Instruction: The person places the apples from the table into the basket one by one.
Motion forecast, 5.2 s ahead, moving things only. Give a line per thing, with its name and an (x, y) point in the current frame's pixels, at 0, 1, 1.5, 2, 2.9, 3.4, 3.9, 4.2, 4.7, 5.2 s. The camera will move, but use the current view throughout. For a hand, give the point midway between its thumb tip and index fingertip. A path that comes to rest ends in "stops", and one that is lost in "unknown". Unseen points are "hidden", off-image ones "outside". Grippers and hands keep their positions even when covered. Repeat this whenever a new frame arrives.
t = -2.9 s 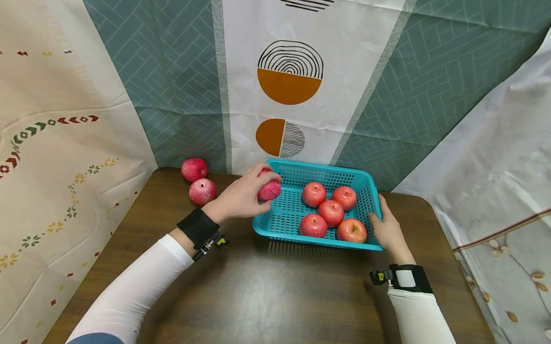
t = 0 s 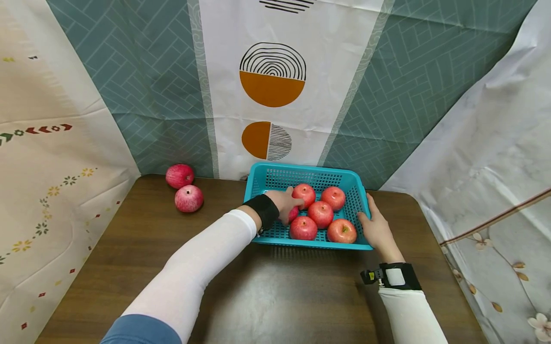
left hand: (291, 217) (292, 217) (296, 206) (279, 199) (202, 193) (195, 199) (197, 205) stops

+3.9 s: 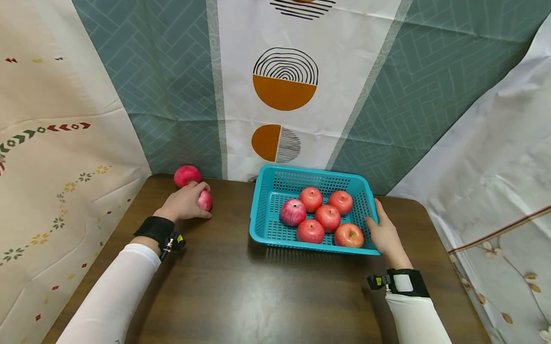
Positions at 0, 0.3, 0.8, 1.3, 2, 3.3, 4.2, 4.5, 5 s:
pinkish-red apple: (201, 200) (201, 200) (201, 200) (201, 200) (221, 193) (280, 225) stops
left hand: (206, 205) (207, 205) (207, 204) (207, 204) (228, 194) (290, 223) (290, 231) stops

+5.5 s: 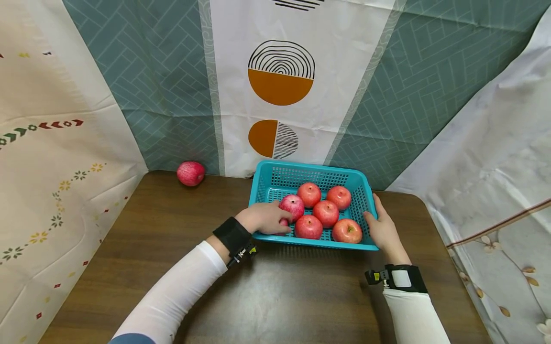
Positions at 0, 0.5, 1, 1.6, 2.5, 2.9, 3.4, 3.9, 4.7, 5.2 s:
deep red apple: (191, 174) (191, 174) (191, 174) (191, 174) (190, 174) (186, 179) (184, 181) (192, 178) (253, 171) (274, 177)
left hand: (288, 228) (288, 225) (283, 217) (233, 177) (197, 178) (192, 180) (191, 182) (199, 176) (261, 170) (281, 180)

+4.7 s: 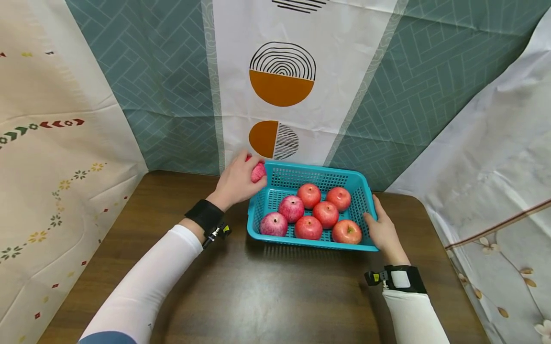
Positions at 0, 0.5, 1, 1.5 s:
deep red apple: (254, 171) (275, 177) (278, 185) hidden
left hand: (262, 170) (282, 180) (285, 190) unknown

